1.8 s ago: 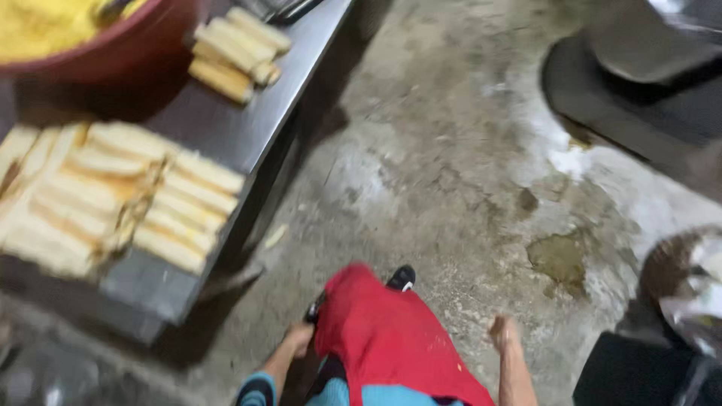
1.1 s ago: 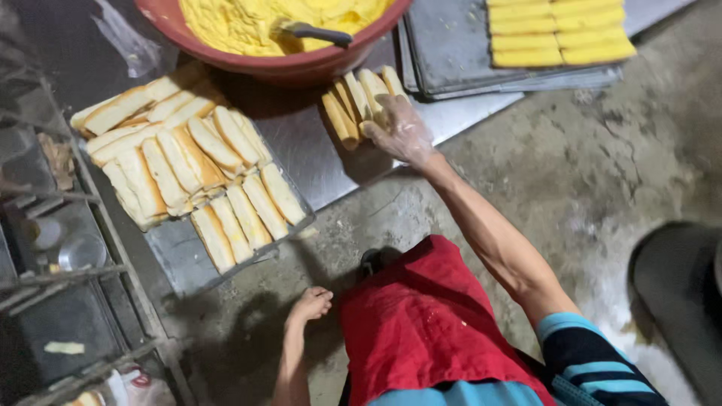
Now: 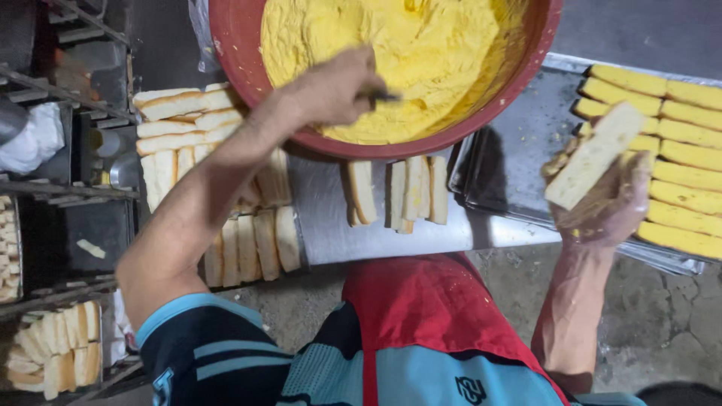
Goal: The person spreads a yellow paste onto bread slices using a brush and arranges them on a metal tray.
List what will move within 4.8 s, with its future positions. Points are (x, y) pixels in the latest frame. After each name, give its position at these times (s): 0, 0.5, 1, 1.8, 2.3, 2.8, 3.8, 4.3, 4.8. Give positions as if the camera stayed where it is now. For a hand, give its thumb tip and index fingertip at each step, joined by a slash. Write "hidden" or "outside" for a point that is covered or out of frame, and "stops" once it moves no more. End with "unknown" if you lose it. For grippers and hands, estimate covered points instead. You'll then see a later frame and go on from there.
blue-handled brush: (375, 92) (355, 76) outside outside outside outside (369, 36) (378, 126) (312, 9)
bread slice: (594, 156) (585, 121) (431, 64) (442, 32) (422, 45) (484, 39) (437, 57) (439, 61) (477, 66)
left hand: (368, 108)/(381, 99) (369, 78)/(373, 68) (319, 15)/outside (413, 6)/outside (400, 34)/(409, 23) outside (408, 55)/(409, 35) (415, 127)/(421, 118) (338, 18)/(330, 18)
right hand: (647, 156)/(596, 128) (624, 123)/(593, 97) (459, 40)/(428, 39) (469, 7)/(435, 6) (448, 17)/(417, 16) (507, 2)/(468, 2) (469, 18)/(433, 19) (473, 26)/(433, 32) (504, 36)/(470, 38)

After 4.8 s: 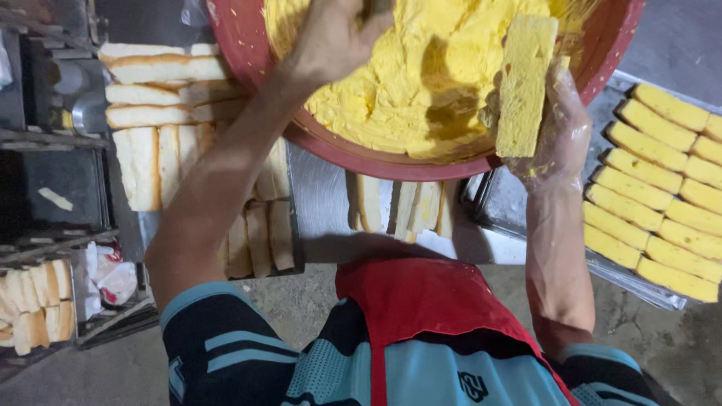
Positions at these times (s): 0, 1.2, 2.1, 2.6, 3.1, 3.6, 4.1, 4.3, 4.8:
blue-handled brush: (378, 7) (438, 22) outside outside outside (481, 169) outside outside (404, 3)
bread slice: (525, 86) (477, 118) (527, 76) (488, 79) (499, 90) (517, 76) (503, 93) (528, 89) (513, 96)
left hand: (382, 4)/(370, 1) (421, 4)/outside outside (479, 36)/(489, 21) outside (492, 162)/(509, 155) outside unknown
right hand: (568, 64)/(526, 56) (512, 85)/(481, 66) (570, 60)/(538, 37) (528, 60)/(488, 48) (538, 71)/(497, 60) (557, 44)/(519, 33) (539, 55)/(503, 39) (571, 56)/(528, 40) (575, 63)/(527, 50)

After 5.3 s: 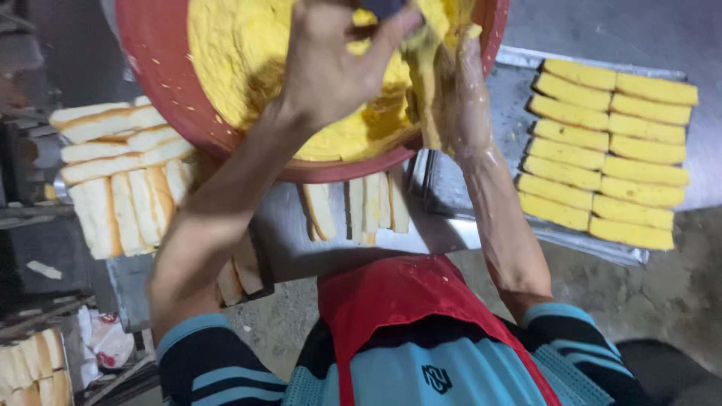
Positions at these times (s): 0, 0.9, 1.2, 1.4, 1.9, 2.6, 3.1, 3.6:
blue-handled brush: (395, 11) (358, 67) (317, 43) (304, 71) (397, 204) (398, 169) (398, 144) (201, 84)
bread slice: (431, 88) (426, 96) (455, 85) (461, 96) (431, 101) (415, 111) (425, 118) (532, 63)
left hand: (414, 54)/(415, 46) (389, 95)/(390, 88) (316, 30)/(304, 33) (318, 73)/(308, 70) (414, 199)/(415, 175) unknown
right hand: (477, 48)/(422, 40) (454, 64)/(419, 54) (517, 49)/(477, 57) (518, 60)/(472, 57) (468, 60)/(440, 51) (454, 87)/(420, 80) (458, 95)/(433, 71) (517, 86)/(524, 50)

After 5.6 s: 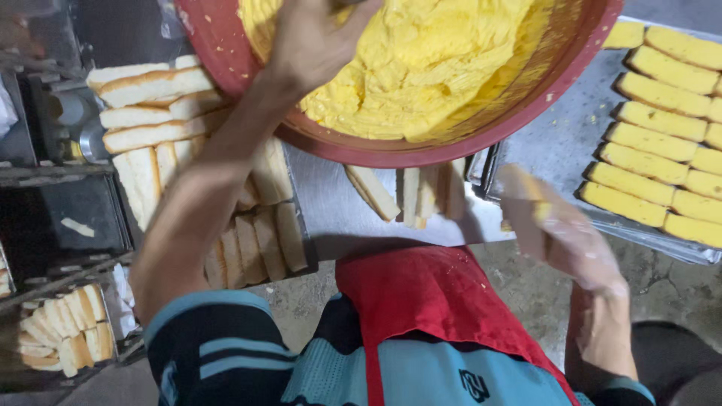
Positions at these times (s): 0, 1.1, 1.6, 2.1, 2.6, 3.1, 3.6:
blue-handled brush: hidden (424, 73) (412, 75) (399, 77) (477, 132) (472, 144) hidden
bread slice: (525, 209) (490, 70) (548, 88) (524, 66) (548, 48) (537, 50) (539, 67)
right hand: (537, 208)/(513, 173) (526, 51)/(486, 37) (610, 61)/(559, 38) (571, 17)/(527, 6) (566, 15)/(524, 11) (559, 38)/(523, 22) (588, 45)/(532, 40)

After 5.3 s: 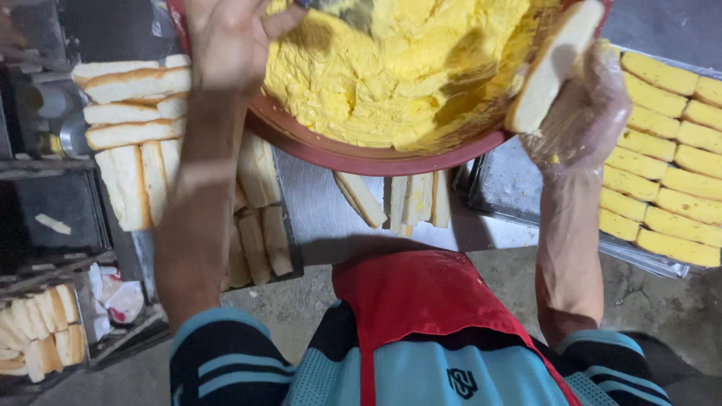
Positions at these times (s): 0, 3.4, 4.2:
blue-handled brush: hidden (453, 59) outside
bread slice: (555, 68) (506, 82) (498, 87)
right hand: (580, 57)/(556, 36) (531, 56)/(505, 26) (518, 77)/(509, 24)

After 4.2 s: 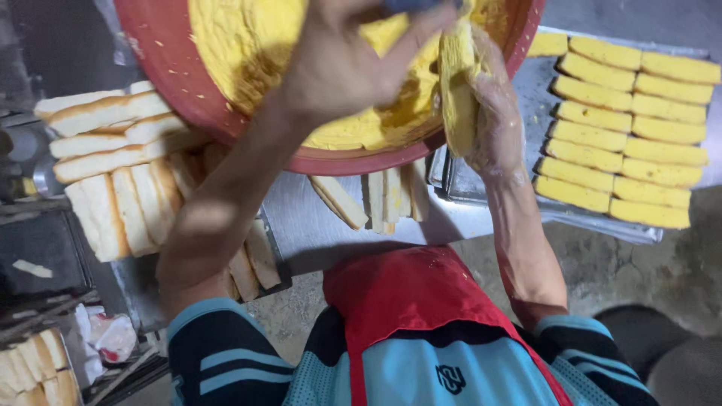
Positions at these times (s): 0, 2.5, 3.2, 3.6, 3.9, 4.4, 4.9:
blue-handled brush: (420, 6) (217, 102) (274, 69) (282, 41) (288, 22) (415, 142) (397, 68)
bread slice: (458, 88) (543, 72) (522, 70) stops
bread slice: (396, 195) (396, 195) (382, 168) (538, 175) (553, 129) (436, 62) (439, 80)
left hand: (440, 43)/(451, 29) (203, 88)/(205, 87) (240, 56)/(247, 61) unknown
right hand: (478, 77)/(466, 26) (569, 83)/(578, 73) (394, 189)/(394, 160) (575, 173)/(541, 150) (589, 122)/(558, 98) (473, 41)/(444, 19) (472, 61)/(444, 39)

